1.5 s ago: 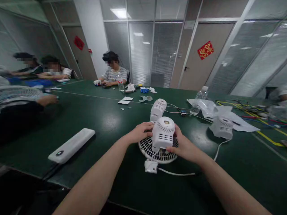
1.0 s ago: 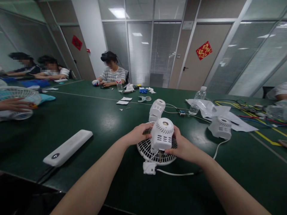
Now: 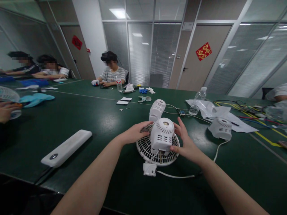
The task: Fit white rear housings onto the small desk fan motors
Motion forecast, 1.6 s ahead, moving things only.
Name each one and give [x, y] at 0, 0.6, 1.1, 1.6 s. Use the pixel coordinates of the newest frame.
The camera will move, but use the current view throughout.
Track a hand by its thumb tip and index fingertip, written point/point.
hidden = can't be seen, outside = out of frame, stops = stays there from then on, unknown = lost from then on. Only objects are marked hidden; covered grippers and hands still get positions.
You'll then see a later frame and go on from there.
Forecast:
right hand: [169, 148]/[179, 118] [167, 149]/[172, 121] [167, 149]/[172, 121] [165, 154]/[176, 121]

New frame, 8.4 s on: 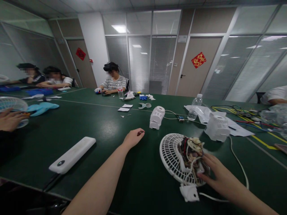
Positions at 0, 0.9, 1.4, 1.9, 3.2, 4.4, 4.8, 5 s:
fan motor with white round grille: [185, 159] [159, 150] [159, 150] [160, 150] [162, 155] stops
white vented rear housing: [157, 115] [157, 115] [171, 108] [172, 131] [164, 138] stops
left hand: [144, 133]/[145, 132] [148, 135]/[148, 128] [148, 134]/[148, 129] [149, 133]/[149, 129] [159, 151]/[159, 128] [157, 154]/[158, 128] stops
right hand: [194, 169]/[191, 152] [158, 119]/[164, 107] [171, 114]/[181, 105] [176, 143]/[187, 123] [169, 153]/[175, 128] [170, 156]/[173, 128] [171, 153]/[170, 131] [170, 153]/[169, 133]

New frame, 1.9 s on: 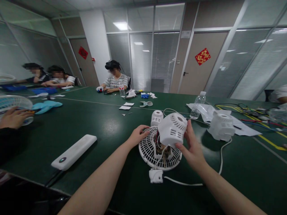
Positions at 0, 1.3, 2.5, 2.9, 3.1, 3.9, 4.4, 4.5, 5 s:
fan motor with white round grille: [161, 149] [162, 154] stops
white vented rear housing: [172, 130] [165, 137] stops
left hand: [149, 131]/[149, 128] [159, 150]/[160, 126] [157, 153]/[159, 127] [156, 152]/[158, 127] [156, 153]/[158, 127] [159, 154]/[162, 128] [159, 152]/[161, 128] [159, 151]/[161, 128] [158, 148]/[161, 129]
right hand: [176, 142]/[188, 122] [169, 153]/[176, 127] [170, 155]/[174, 127] [171, 153]/[171, 130] stops

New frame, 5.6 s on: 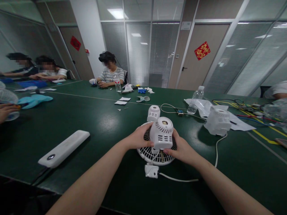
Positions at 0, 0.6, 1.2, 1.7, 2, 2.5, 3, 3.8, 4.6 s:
left hand: [154, 145]/[157, 123] [153, 147]/[156, 124] [153, 141]/[156, 125] [151, 138]/[155, 127] [152, 139]/[157, 126] [156, 152]/[155, 118] [152, 150]/[154, 121] unknown

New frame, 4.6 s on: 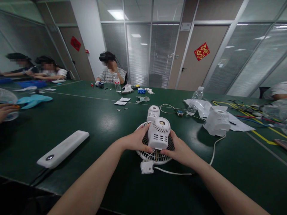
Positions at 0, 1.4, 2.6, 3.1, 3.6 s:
left hand: [151, 152]/[154, 122] [153, 146]/[155, 122] [150, 149]/[153, 122] [150, 143]/[154, 122] [151, 143]/[155, 123]

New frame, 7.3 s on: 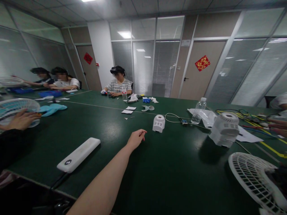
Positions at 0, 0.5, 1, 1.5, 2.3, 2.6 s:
fan motor with white round grille: hidden hidden [193, 167] [162, 149] stops
white vented rear housing: [159, 123] [159, 123] [159, 123] [159, 123] [164, 119] [183, 117]
left hand: [145, 132]/[147, 132] [146, 134]/[146, 133] [147, 135]/[147, 132] [150, 135]/[152, 131] [153, 139]/[155, 132] [157, 147]/[157, 130]

